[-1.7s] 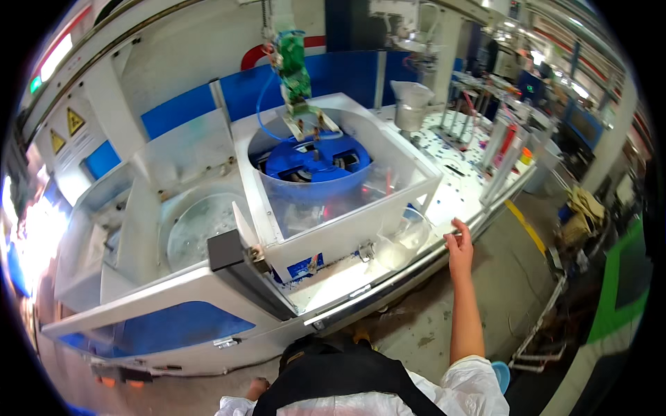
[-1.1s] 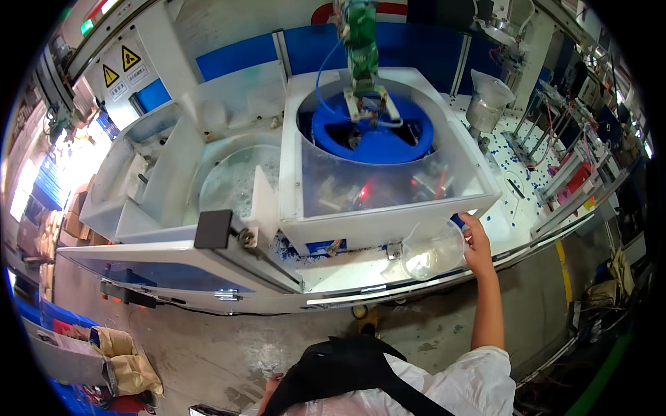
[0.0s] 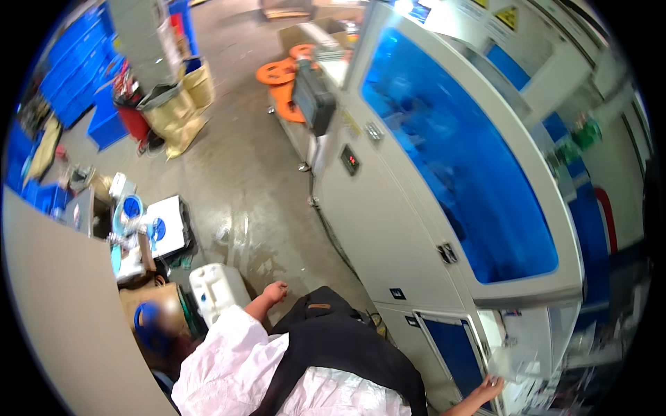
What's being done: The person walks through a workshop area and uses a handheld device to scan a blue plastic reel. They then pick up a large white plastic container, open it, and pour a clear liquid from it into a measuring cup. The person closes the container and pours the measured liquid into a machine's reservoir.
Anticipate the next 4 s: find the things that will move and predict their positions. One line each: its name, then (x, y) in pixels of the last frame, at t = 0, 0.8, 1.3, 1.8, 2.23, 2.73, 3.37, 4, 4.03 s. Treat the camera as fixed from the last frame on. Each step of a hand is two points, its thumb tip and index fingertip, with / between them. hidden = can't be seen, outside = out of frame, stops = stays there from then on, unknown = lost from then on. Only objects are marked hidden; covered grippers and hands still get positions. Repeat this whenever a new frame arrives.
clear plastic measuring cup: (512, 364) (338, 185) (267, 120) (145, 110) (99, 164) (88, 192) (74, 193) stops
left hand: (286, 293)/(287, 288) (224, 234)/(223, 232) (218, 264)/(218, 267) (131, 157)/(128, 159) (187, 157)/(190, 156) (124, 191)/(127, 197) (103, 225)/(109, 239) (96, 219)/(102, 233) (97, 220)/(103, 234)
right hand: (499, 380)/(501, 377) (344, 223)/(347, 224) (277, 122)/(280, 121) (155, 108)/(157, 107) (107, 158)/(108, 156) (100, 186)/(98, 189) (66, 233)/(62, 234) (57, 228)/(55, 227) (57, 228)/(56, 228)

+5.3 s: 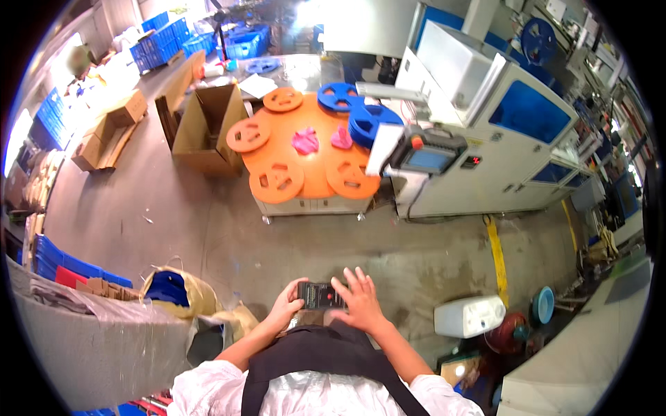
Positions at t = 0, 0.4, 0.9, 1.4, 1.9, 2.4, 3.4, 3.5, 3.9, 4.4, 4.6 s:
black handheld meter: (321, 295) (294, 229) (350, 147) (351, 130) (267, 102) (257, 97) (237, 89) (237, 88) (240, 86) (242, 80) (241, 79)
blue plastic reel: (376, 121) (376, 121) (376, 121) (375, 116) (256, 99) (243, 100) (243, 82) (243, 81) (246, 82) (252, 88) (251, 89)
left hand: (308, 303)/(312, 280) (271, 230)/(278, 217) (253, 182)/(256, 178) (262, 195)/(266, 192) (275, 128)/(277, 132) (246, 114)/(256, 114) (240, 92)/(249, 90) (239, 91)/(248, 89) (242, 94)/(252, 92) (250, 102)/(262, 101) (252, 103)/(264, 102)
right hand: (339, 310)/(340, 281) (311, 242)/(300, 208) (341, 153)/(352, 155) (346, 135)/(357, 135) (267, 104)/(265, 106) (257, 105)/(261, 91) (239, 97)/(239, 83) (240, 98)/(240, 83) (244, 96)/(243, 81) (246, 93)/(243, 74) (244, 91)/(241, 74)

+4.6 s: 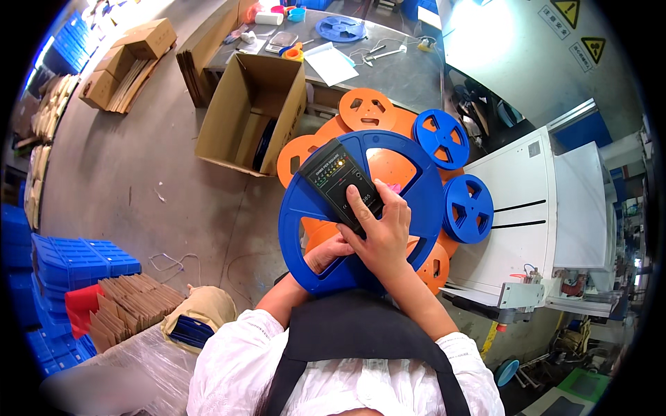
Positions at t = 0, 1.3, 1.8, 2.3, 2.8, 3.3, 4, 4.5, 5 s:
black handheld meter: (343, 185) (386, 208) (394, 176) (388, 138) (512, 165) (406, 204) (402, 179) (389, 182) (437, 189)
blue plastic reel: (360, 213) (341, 180) (350, 179) (363, 172) (362, 171) (344, 168) (326, 128) (312, 123) (330, 145)
left hand: (352, 239)/(367, 217) (328, 211)/(340, 168) (343, 210)/(352, 184) (358, 210)/(362, 200) (343, 194)/(337, 162) (338, 189)/(369, 182) (319, 160)/(355, 131) (306, 155)/(351, 123) (324, 165)/(358, 158)
right hand: (346, 223)/(352, 189) (387, 243)/(392, 214) (380, 210)/(401, 177) (366, 169)/(391, 139) (472, 198)/(499, 165) (378, 249)/(404, 211) (352, 223)/(378, 185) (346, 226)/(370, 188) (388, 229)/(411, 192)

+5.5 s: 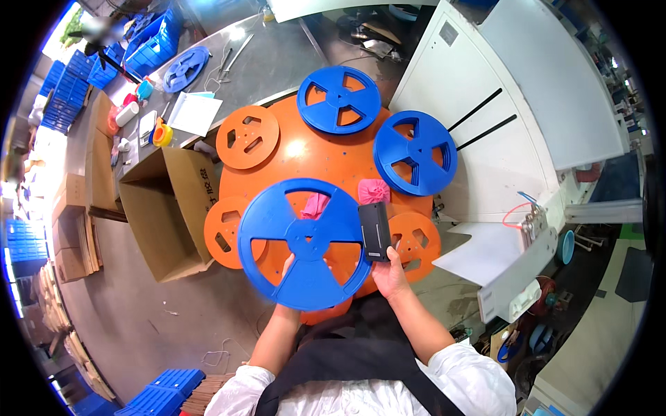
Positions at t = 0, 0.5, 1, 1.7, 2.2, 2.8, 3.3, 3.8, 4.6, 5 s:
black handheld meter: (375, 231) (367, 90) (364, 95) (344, 238) (351, 247) (351, 247) hidden hidden hidden hidden
blue plastic reel: (307, 242) (330, 100) (339, 97) (340, 97) (340, 97) (340, 97) hidden hidden hidden hidden
left hand: (295, 252)/(315, 245) (268, 179)/(276, 172) (291, 312)/(296, 311) (281, 317)/(284, 313) (287, 291)/(292, 280) (417, 350)/(410, 343) (446, 362)/(452, 352) (435, 399)/(436, 393) (401, 409)/(401, 408) (399, 409)/(400, 408)
right hand: (390, 248)/(376, 239) (374, 108)/(376, 101) (369, 106)/(372, 105) (364, 252)/(346, 249) (388, 332)/(385, 329) (369, 405)/(367, 401) outside/(401, 414) outside (407, 411)/(403, 414) (403, 415)/outside

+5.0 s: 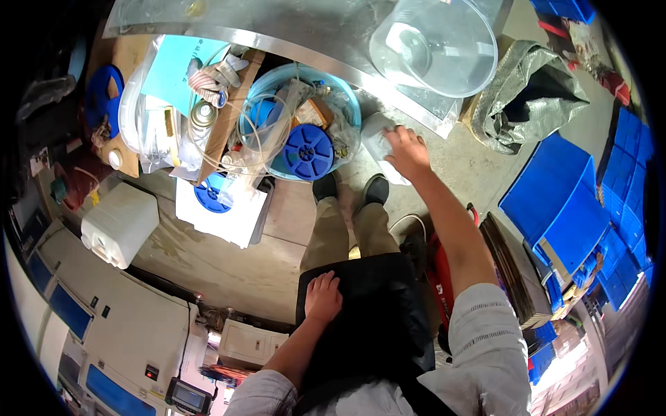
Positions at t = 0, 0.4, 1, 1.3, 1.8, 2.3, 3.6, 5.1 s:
white plastic jug: (386, 148) (386, 148) (386, 148) (386, 148) (386, 148) (386, 148) (386, 148) (454, 241)
small white screw cap: hidden hidden hidden hidden hidden hidden (453, 140) (437, 99)
left hand: (337, 291)/(337, 278) (337, 291)/(337, 280) (361, 285)/(357, 275) (370, 275)/(365, 269) (369, 272)/(364, 267) (365, 277)/(363, 270) (335, 287)/(334, 279) (337, 266)/(335, 262)
right hand: (388, 151)/(387, 139) (385, 148)/(394, 132) (429, 122)/(437, 105) (413, 112)/(431, 99) (419, 95)/(435, 83) (429, 100)/(434, 83) (432, 148)/(459, 133) (469, 250)/(482, 222)

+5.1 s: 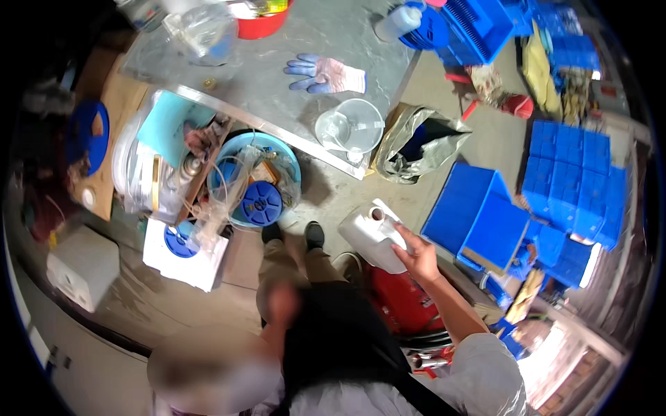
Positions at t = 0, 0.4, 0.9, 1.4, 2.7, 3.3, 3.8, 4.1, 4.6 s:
white plastic jug: (375, 237) (440, 216) (438, 194) (449, 177) (457, 148) (459, 153) stops
left hand: (293, 293)/(290, 289) (297, 287)/(294, 282) (313, 293)/(306, 288) (319, 289)/(313, 284) (349, 279)/(343, 278) stops
right hand: (389, 246)/(393, 225) (464, 192)/(466, 168) (441, 147)/(440, 131) (428, 128)/(429, 111) (420, 117)/(417, 98) stops

